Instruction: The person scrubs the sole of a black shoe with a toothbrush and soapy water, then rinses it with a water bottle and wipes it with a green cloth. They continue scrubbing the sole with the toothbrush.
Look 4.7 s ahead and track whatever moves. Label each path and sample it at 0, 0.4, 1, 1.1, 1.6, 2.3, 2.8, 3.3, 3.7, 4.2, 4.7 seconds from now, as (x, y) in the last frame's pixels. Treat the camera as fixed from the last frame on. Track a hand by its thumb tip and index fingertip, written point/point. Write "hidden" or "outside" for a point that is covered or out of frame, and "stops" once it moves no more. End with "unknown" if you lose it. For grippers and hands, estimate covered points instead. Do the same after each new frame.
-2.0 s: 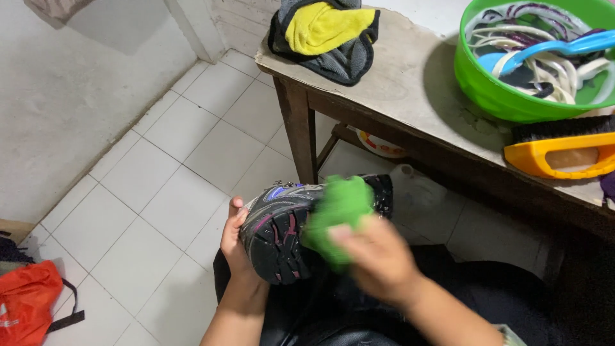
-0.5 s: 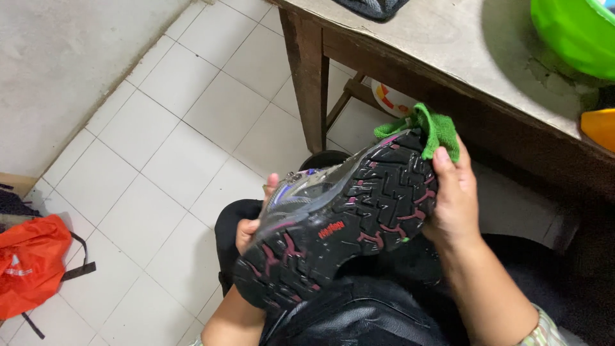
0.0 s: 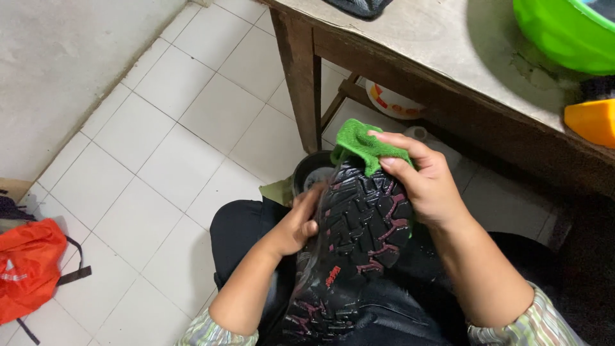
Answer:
black hiking shoe: (348, 252) (354, 254) (352, 254) (359, 255) (363, 259) (343, 249) (352, 268) (273, 162) (286, 167) (347, 101) outside
green cloth: (367, 146) (383, 143) (427, 190) (416, 187) (450, 175) (455, 198) (365, 182) (335, 157) (373, 153) outside outside
left hand: (327, 221)/(331, 176) (333, 265)/(335, 180) (326, 279)/(314, 193) (331, 288)/(329, 195) (338, 288)/(334, 198) (318, 266)/(320, 186) (333, 275)/(344, 195) (236, 154)/(272, 120) (225, 107)/(261, 70) (302, 27)/(349, 4) outside
right hand: (382, 161)/(377, 135) (400, 164)/(399, 145) (443, 232)/(466, 166) (413, 229)/(423, 179) (461, 185)/(472, 158) (504, 225)/(528, 209) (384, 188)/(377, 174) (379, 209)/(345, 202) (420, 215)/(384, 210) outside outside

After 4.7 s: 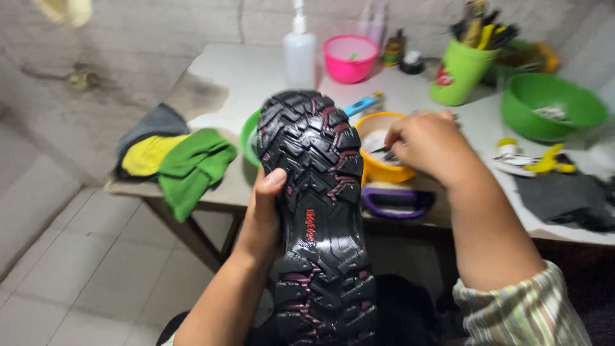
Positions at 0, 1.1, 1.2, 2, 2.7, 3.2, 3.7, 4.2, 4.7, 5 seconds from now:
black hiking shoe: (317, 219) (350, 211) (349, 211) (347, 220) (330, 308) outside outside outside outside (284, 344)
black toothbrush: (392, 154) (412, 147) (411, 151) (453, 141) (438, 128) (377, 291) (394, 319) (355, 331) (360, 306) (339, 294)
left hand: (280, 169)/(297, 139) (309, 178)/(317, 170) (309, 178)/(316, 168) (312, 196)/(309, 163) (285, 270)/(302, 236) (335, 304)/(342, 305) outside/(339, 341) outside/(289, 332) (255, 335)/(295, 312) (230, 326)/(280, 305)
right hand: (396, 145)/(391, 147) (389, 155)/(384, 151) (386, 153)/(371, 140) (431, 150)/(424, 141) (460, 134)/(447, 119) (377, 298)/(368, 285) (393, 323)/(389, 312) (358, 341)/(355, 325) (356, 316)/(353, 305) (329, 292)/(339, 296)

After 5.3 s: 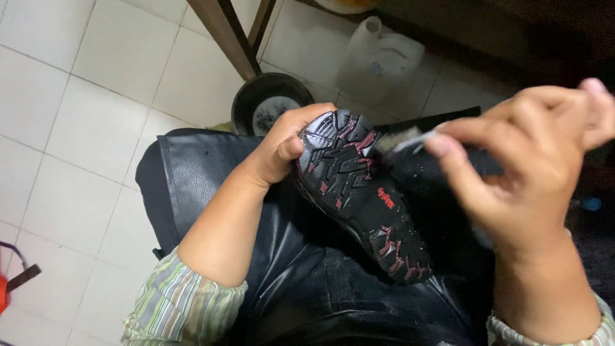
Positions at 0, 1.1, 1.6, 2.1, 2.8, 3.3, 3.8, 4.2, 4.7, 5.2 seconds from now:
black hiking shoe: (363, 194) (360, 195) (357, 202) (356, 203) (343, 198) (365, 204) (354, 206) (361, 203) (356, 203) (363, 203)
black toothbrush: (452, 136) (404, 178) (418, 177) (418, 169) (380, 174) (423, 119) (390, 161) (422, 145) (412, 163) (418, 137)
left hand: (300, 138)/(329, 141) (323, 158)/(347, 142) (304, 172)/(335, 149) (301, 176)/(335, 149) (305, 155)/(324, 145) (302, 155)/(326, 151) (302, 153)/(328, 152) (307, 165)/(333, 146) (303, 165)/(331, 145) (301, 163)/(330, 144)
right hand: (430, 132)/(444, 136) (392, 181)/(393, 187) (390, 179)/(397, 179) (411, 167)/(417, 171) (349, 206)/(359, 202) (401, 122)/(410, 118) (356, 185)/(362, 178) (404, 145)/(408, 145) (396, 161)/(401, 163) (388, 145)/(393, 145)

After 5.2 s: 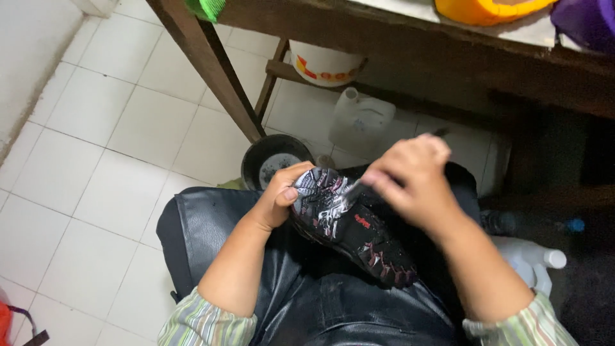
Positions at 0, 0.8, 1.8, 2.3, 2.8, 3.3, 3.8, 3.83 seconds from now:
black hiking shoe: (352, 226) (351, 226) (349, 229) (343, 235) (348, 230) (345, 230) (344, 229) (342, 237)
black toothbrush: (386, 168) (404, 163) (368, 146) (346, 164) (368, 148) (354, 157) (361, 153) (353, 172)
right hand: (364, 175)/(369, 176) (386, 163)/(393, 163) (341, 170)/(352, 162) (317, 209)/(332, 201) (340, 174)/(350, 169) (327, 189)/(326, 193) (336, 179)/(333, 192) (329, 195)/(332, 200)

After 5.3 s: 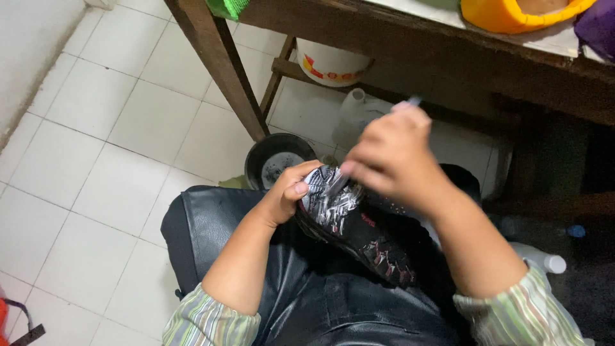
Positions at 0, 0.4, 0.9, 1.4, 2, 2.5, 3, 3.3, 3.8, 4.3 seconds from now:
black hiking shoe: (356, 228) (356, 229) (348, 245) (353, 230) (355, 230) (347, 237) (355, 229) (353, 232) (347, 248) (354, 233)
black toothbrush: (370, 152) (381, 151) (351, 188) (380, 146) (372, 142) (363, 180) (383, 146) (377, 147) (353, 192) (370, 151)
right hand: (343, 170)/(350, 165) (352, 168)/(361, 162) (321, 223)/(336, 215) (346, 176)/(361, 167) (344, 165)/(353, 156) (332, 221)/(341, 207) (350, 167)/(363, 160) (342, 176)/(358, 169) (318, 232)/(337, 221) (336, 183)/(348, 171)

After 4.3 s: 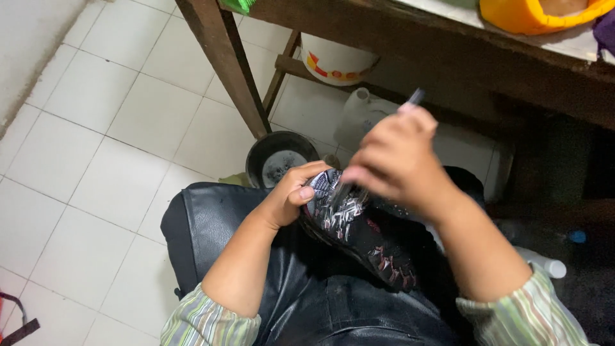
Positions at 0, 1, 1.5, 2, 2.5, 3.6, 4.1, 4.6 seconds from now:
black hiking shoe: (357, 233) (355, 233) (352, 239) (358, 231) (351, 243) (351, 238) (357, 230) (349, 245)
black toothbrush: (377, 149) (381, 130) (357, 166) (376, 137) (357, 174) (365, 174) (394, 146) (360, 182)
left hand: (312, 188)/(336, 185) (308, 182)/(336, 188) (308, 173)/(334, 187) stops
right hand: (341, 181)/(353, 169) (337, 162)/(358, 155) (314, 208)/(341, 196) (339, 160)/(353, 153) (316, 211)/(333, 199) (331, 207)/(350, 199) (357, 169)/(376, 163) (318, 215)/(345, 208)

